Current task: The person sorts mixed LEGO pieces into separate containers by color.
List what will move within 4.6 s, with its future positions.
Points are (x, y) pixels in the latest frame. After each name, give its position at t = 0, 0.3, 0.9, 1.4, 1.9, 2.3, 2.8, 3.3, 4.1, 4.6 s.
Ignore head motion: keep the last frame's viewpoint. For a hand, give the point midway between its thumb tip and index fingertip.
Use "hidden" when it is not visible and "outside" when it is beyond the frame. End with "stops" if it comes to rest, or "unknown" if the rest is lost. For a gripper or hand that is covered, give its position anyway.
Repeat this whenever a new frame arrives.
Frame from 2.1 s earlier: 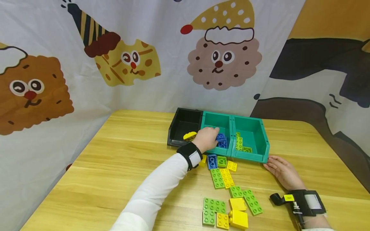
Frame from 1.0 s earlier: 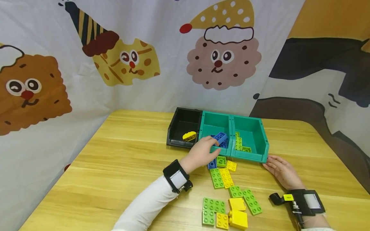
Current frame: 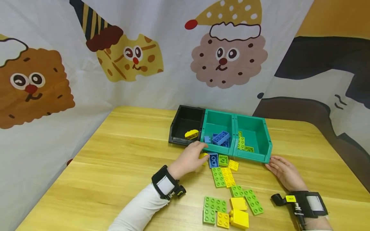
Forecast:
small yellow brick: (204, 157) (204, 157) (204, 159) (203, 159) (202, 158) (201, 155) (200, 149) (194, 139) (185, 127) hidden
left hand: (211, 152) (211, 156) (211, 161) (208, 161) (208, 161) (208, 156) (206, 150) (198, 138) (188, 124) (188, 125)

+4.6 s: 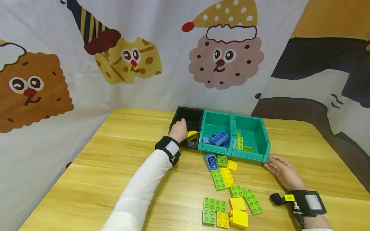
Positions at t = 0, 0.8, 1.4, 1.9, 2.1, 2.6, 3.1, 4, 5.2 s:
blue rectangular brick: (211, 162) (211, 162) (211, 162) (211, 162) (211, 162) (211, 162) (212, 165) (206, 167) (210, 153)
left hand: (186, 126) (188, 127) (193, 125) (200, 132) (206, 140) (219, 162) (216, 166) (208, 167) (213, 151)

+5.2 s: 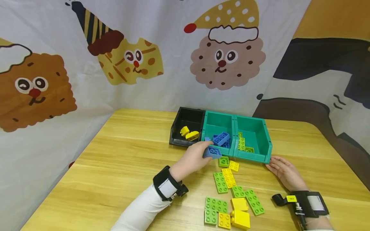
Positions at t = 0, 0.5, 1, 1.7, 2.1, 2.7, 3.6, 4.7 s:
blue rectangular brick: (212, 153) (217, 133) (219, 134) (218, 129) (217, 128) stops
left hand: (215, 151) (217, 136) (220, 134) (218, 132) (218, 134) (226, 138) (171, 130) (173, 140)

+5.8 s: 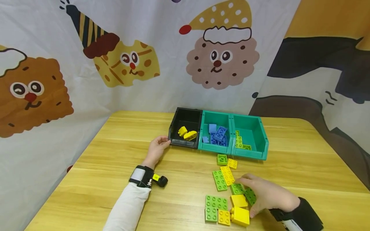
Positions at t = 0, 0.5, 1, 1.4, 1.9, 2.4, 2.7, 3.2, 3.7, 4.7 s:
long green plate: (250, 196) (253, 197) (252, 197) (251, 183) (251, 152) (249, 142) stops
right hand: (243, 201) (249, 200) (247, 197) (248, 184) (255, 153) (253, 142) (250, 141) (250, 140) (249, 144) (245, 145)

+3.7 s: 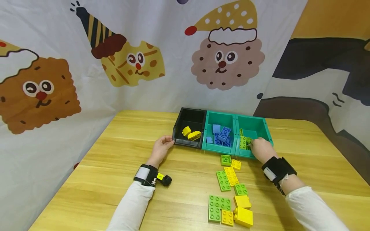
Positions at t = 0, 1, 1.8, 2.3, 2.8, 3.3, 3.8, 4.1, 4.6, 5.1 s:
small square green brick: (241, 190) (241, 190) (241, 190) (241, 190) (241, 189) (241, 189) (241, 188) (240, 187) (240, 185) (240, 178)
right hand: (253, 145) (249, 146) (241, 173) (236, 195) (237, 197) (238, 195) (237, 194) (237, 191) (237, 187) (238, 179)

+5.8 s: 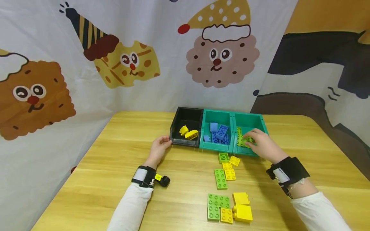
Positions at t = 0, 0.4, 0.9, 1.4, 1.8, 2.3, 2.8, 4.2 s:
right hand: (247, 142) (245, 142) (243, 143) (246, 141) (249, 147) (244, 158) (235, 186) (237, 214)

